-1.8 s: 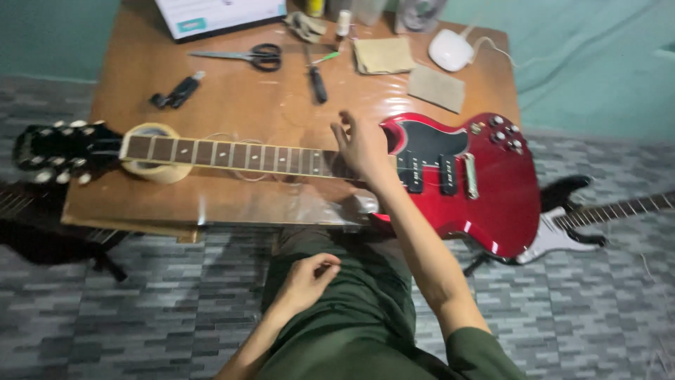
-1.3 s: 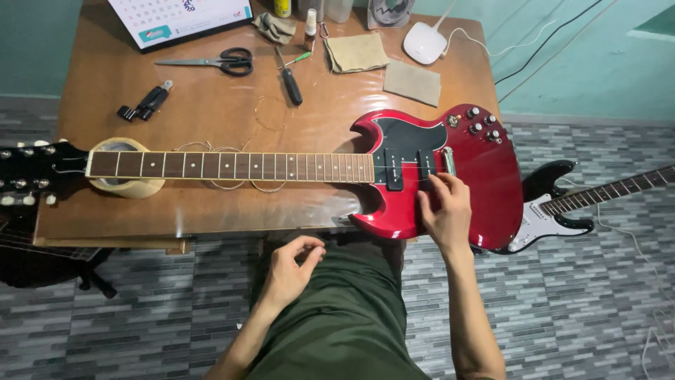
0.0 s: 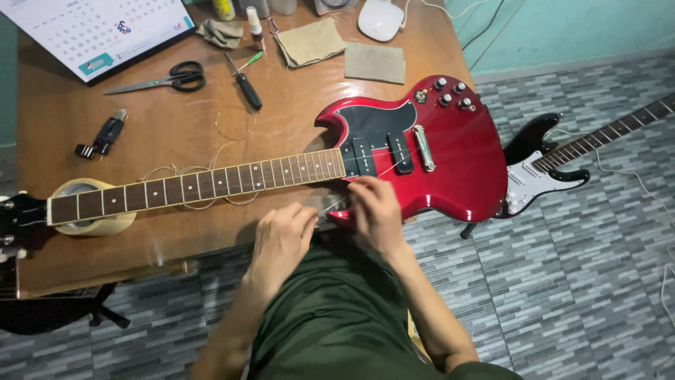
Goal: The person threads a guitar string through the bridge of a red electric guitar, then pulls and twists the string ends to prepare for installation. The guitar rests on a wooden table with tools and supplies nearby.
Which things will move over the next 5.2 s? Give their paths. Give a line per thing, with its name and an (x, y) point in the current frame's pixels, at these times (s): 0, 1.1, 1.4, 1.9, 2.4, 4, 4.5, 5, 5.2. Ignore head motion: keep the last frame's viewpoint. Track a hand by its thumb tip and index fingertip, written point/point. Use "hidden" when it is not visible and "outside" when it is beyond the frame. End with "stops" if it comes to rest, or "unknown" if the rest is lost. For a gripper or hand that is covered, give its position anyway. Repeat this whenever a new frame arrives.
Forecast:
thin metal guitar string: (337, 203) (333, 165) (329, 162) (326, 154) (328, 138) (369, 113) (374, 148) (377, 149) (381, 149)
left hand: (319, 218)/(319, 215) (311, 170)/(312, 151) (312, 169)/(312, 142) (312, 169)/(308, 139) (329, 171)/(305, 140) unknown
right hand: (356, 195)/(349, 186) (340, 167)/(337, 160) (329, 148)/(333, 156) (327, 136)/(336, 153) (337, 109)/(335, 107) (438, 87)/(439, 87) (436, 143)/(434, 139) (430, 143)/(428, 140) (431, 145)/(430, 144)

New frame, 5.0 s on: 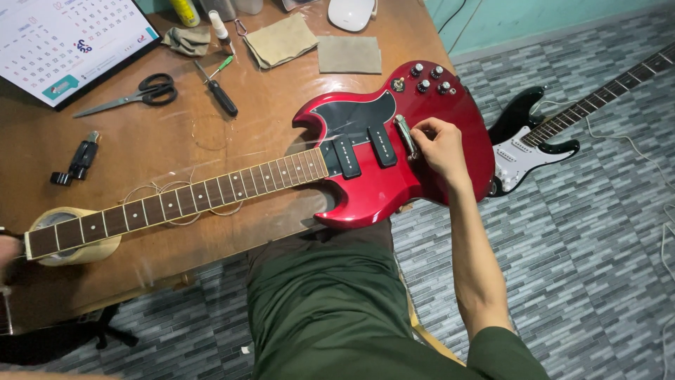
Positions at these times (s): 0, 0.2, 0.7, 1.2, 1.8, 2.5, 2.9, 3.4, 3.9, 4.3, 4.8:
thin metal guitar string: (359, 144) (361, 144) (361, 147) (405, 160) (413, 159) (411, 177) (399, 182) (407, 165) (401, 168) stops
left hand: (42, 261)/(44, 269) (74, 279)/(78, 277) (279, 243)/(279, 250) (400, 166)/(400, 156) (415, 163)/(413, 148) (427, 230)/(413, 226) (404, 232)/(340, 201) (456, 66)/(437, 30) (390, 140)/(391, 134) (397, 142)/(396, 136) (398, 142)/(402, 134)
right hand: (413, 131)/(411, 128) (414, 133)/(412, 133) (413, 137)/(411, 136) (412, 140)/(409, 131) (418, 141)/(409, 131) (426, 146)/(419, 130) (409, 129)/(405, 124) (417, 131)/(409, 126) stops

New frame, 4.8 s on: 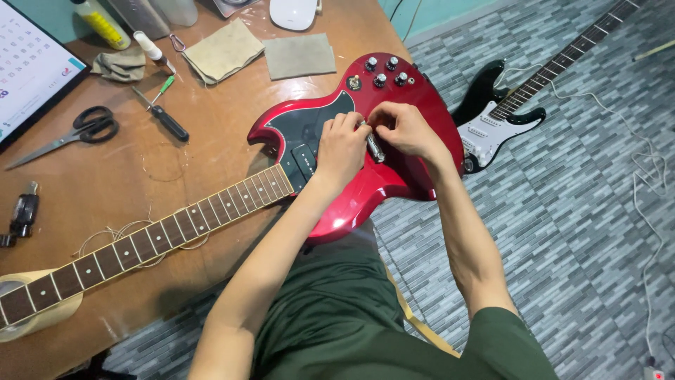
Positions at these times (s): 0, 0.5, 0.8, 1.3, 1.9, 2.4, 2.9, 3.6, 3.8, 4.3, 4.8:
left hand: (363, 142)/(366, 134) (359, 146)/(358, 137) (360, 144)/(359, 140) (363, 144)/(363, 132) (360, 141)/(360, 121) (356, 138)/(364, 106) (358, 139)/(369, 117) (361, 142)/(359, 138) stops
right hand: (378, 129)/(369, 119) (377, 126)/(370, 117) (377, 125)/(374, 117) (379, 116)/(375, 111) (380, 121)/(384, 114) (372, 129)/(372, 122) (378, 126)/(378, 120) (372, 126)/(375, 121) (372, 125)/(377, 119) stops

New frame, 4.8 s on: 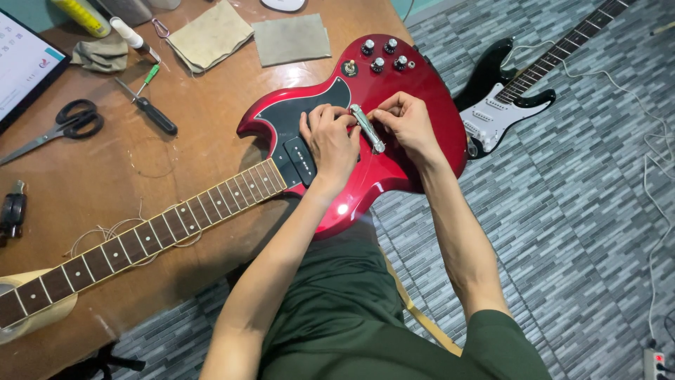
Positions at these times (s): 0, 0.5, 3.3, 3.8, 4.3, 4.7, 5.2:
thin metal guitar string: (367, 174) (366, 172) (312, 167) (299, 231) (343, 188) (368, 157) (370, 156)
right hand: (372, 112)/(377, 107) (366, 120)/(367, 116) (360, 126)/(363, 120) (376, 111)/(372, 114) (373, 112)/(372, 112) (375, 106)/(372, 109) (376, 105)/(371, 105)

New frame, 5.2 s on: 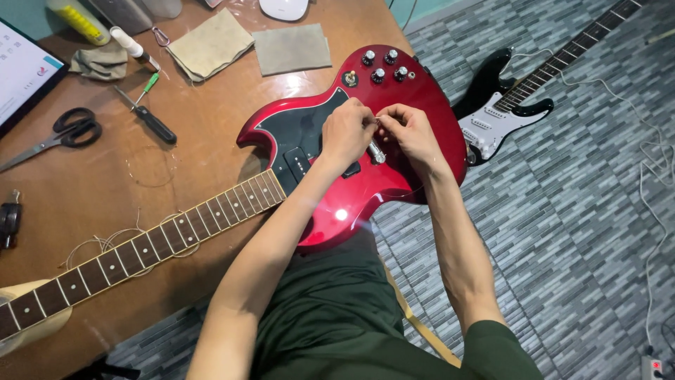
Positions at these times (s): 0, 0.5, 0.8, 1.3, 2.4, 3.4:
thin metal guitar string: (374, 169) (376, 168) (376, 168) (401, 124) (429, 145) (427, 164)

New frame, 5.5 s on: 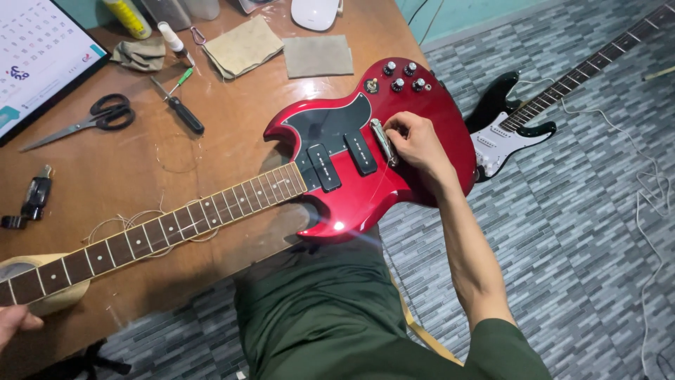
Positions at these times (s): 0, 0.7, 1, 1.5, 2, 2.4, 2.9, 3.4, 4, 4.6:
thin metal guitar string: (364, 201) (274, 199) (280, 181) (308, 190) (257, 243) (223, 266) (233, 259) (241, 262) (281, 238) (280, 247)
left hand: (24, 304)/(41, 324) (34, 322)/(52, 327) (8, 336)/(32, 345) (118, 277)/(140, 283) (134, 230)/(126, 201) (212, 276)/(208, 278) (219, 264)/(228, 258) (232, 278)/(229, 277) (286, 254)/(270, 232) (268, 255)/(277, 252)
right hand: (391, 131)/(384, 132) (378, 132)/(374, 135) (372, 136)/(370, 142) (353, 178)/(346, 173) (266, 222)/(259, 212) (233, 269)/(218, 249) (245, 246)/(239, 245) (250, 261)/(244, 260) (292, 224)/(286, 222) (286, 243)/(283, 244)

